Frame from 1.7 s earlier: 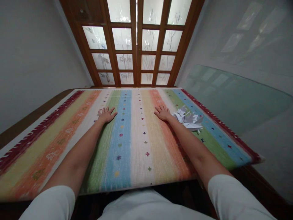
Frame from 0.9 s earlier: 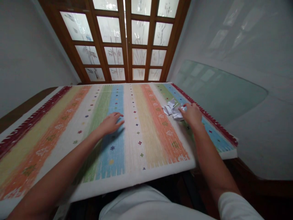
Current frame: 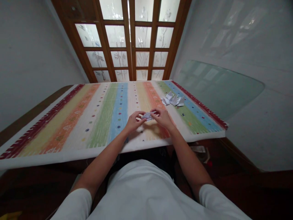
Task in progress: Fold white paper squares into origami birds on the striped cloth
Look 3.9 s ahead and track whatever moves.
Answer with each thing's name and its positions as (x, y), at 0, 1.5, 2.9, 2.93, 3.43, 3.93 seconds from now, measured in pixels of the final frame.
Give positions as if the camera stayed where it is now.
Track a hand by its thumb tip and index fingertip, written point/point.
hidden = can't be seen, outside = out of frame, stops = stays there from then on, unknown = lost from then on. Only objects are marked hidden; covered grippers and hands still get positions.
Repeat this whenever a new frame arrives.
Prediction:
left hand: (146, 119)/(145, 114) (142, 119)/(142, 115) (137, 117)/(141, 116) (137, 117)/(141, 117) (142, 121)/(145, 117) (141, 119)/(142, 117)
right hand: (150, 114)/(149, 114) (143, 119)/(144, 119) (146, 118)/(145, 116) (146, 118)/(145, 116) (145, 119)/(145, 115) (154, 111)/(154, 113)

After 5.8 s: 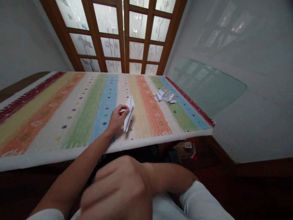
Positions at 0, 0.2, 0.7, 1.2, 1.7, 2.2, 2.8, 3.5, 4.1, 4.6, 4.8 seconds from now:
left hand: (130, 110)/(127, 110) (132, 112)/(126, 109) (130, 109)/(129, 109) (129, 110)/(126, 108) (127, 112)/(124, 104) (128, 112)/(126, 106) (123, 110)/(125, 106) (130, 112)/(128, 104) (126, 110)/(127, 107) (126, 110)/(127, 105) (129, 112)/(128, 104)

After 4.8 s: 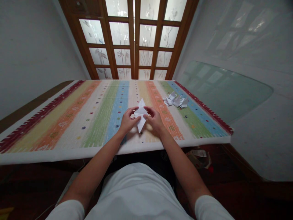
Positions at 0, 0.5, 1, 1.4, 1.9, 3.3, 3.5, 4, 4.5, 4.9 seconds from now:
white origami paper bird: (141, 114) (140, 114) (141, 116) (143, 117) (139, 112) (142, 111) (143, 113) (143, 116) (135, 110) (137, 114)
left hand: (140, 117)/(139, 108) (141, 114)/(137, 114) (140, 113)/(135, 113) (144, 116)/(142, 114) (135, 110)/(135, 114) (136, 111)/(133, 109) (135, 116)/(135, 114) (139, 116)/(135, 118) (128, 110)/(127, 111) (131, 114)/(132, 112)
right hand: (143, 116)/(143, 108) (143, 114)/(142, 111) (144, 113)/(143, 117) (145, 112)/(144, 114) (148, 110)/(150, 108) (150, 108)/(152, 109) (150, 109)/(151, 110) (144, 113)/(149, 108) (148, 112)/(148, 111) (144, 114)/(147, 110)

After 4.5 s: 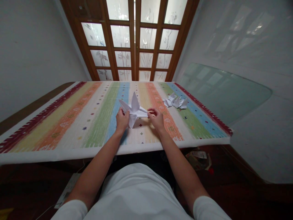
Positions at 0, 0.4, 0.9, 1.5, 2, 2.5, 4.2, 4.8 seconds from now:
white origami paper bird: (135, 111) (137, 115) (136, 114) (139, 112) (138, 116) (143, 122) (88, 114) (85, 116)
white origami paper bird: hidden hidden hidden hidden hidden hidden (165, 102) (139, 109)
left hand: (128, 111)/(127, 111) (131, 115)/(132, 113) (133, 113)/(128, 114) (134, 110)/(132, 113) (129, 111)/(127, 109) (133, 120)/(130, 108) (95, 116)/(81, 115) (139, 111)/(135, 109)
right hand: (148, 113)/(148, 112) (144, 114)/(147, 111) (143, 114)/(147, 109) (151, 111)/(155, 107) (152, 113)/(155, 106) (159, 120)/(156, 119) (164, 106)/(164, 105) (140, 112)/(141, 110)

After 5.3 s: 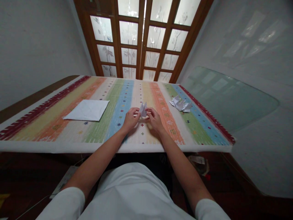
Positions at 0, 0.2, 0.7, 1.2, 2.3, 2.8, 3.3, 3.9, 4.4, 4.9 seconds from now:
white origami paper bird: (143, 110) (144, 112) (146, 115) (141, 110) (143, 117) (148, 114) (149, 113) (144, 114) (142, 116) (142, 118)
left hand: (140, 113)/(142, 112) (140, 113)/(142, 114) (142, 116)/(143, 117) (137, 111)/(139, 106) (141, 112)/(142, 110) (142, 118)/(142, 117) (147, 119)/(146, 120) (142, 116)/(143, 113) (142, 115)/(139, 114) (141, 115)/(139, 115)
right hand: (146, 111)/(145, 111) (148, 109)/(147, 109) (151, 109)/(151, 112) (153, 112)/(151, 114) (143, 116)/(142, 111) (149, 111)/(150, 109) (149, 113)/(151, 110) (146, 117)/(146, 112) (146, 117)/(144, 111) (142, 118)/(142, 116)

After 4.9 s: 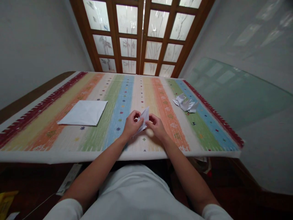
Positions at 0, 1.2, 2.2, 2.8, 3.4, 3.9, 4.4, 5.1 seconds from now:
white origami paper bird: (143, 121) (144, 118) (150, 120) (146, 118) (145, 117) (146, 118) (145, 118) (137, 110)
left hand: (143, 119)/(140, 118) (141, 118)/(141, 115) (148, 123)/(145, 115) (143, 119)/(141, 115) (142, 117)/(141, 114) (142, 113)/(143, 114) (143, 113)/(142, 116) (136, 112)/(133, 107)
right hand: (144, 122)/(144, 119) (147, 115)/(149, 112) (152, 118)/(146, 114) (145, 124)/(142, 112) (149, 119)/(147, 115) (149, 116)/(147, 117) (147, 126)/(145, 112) (145, 118)/(146, 116)

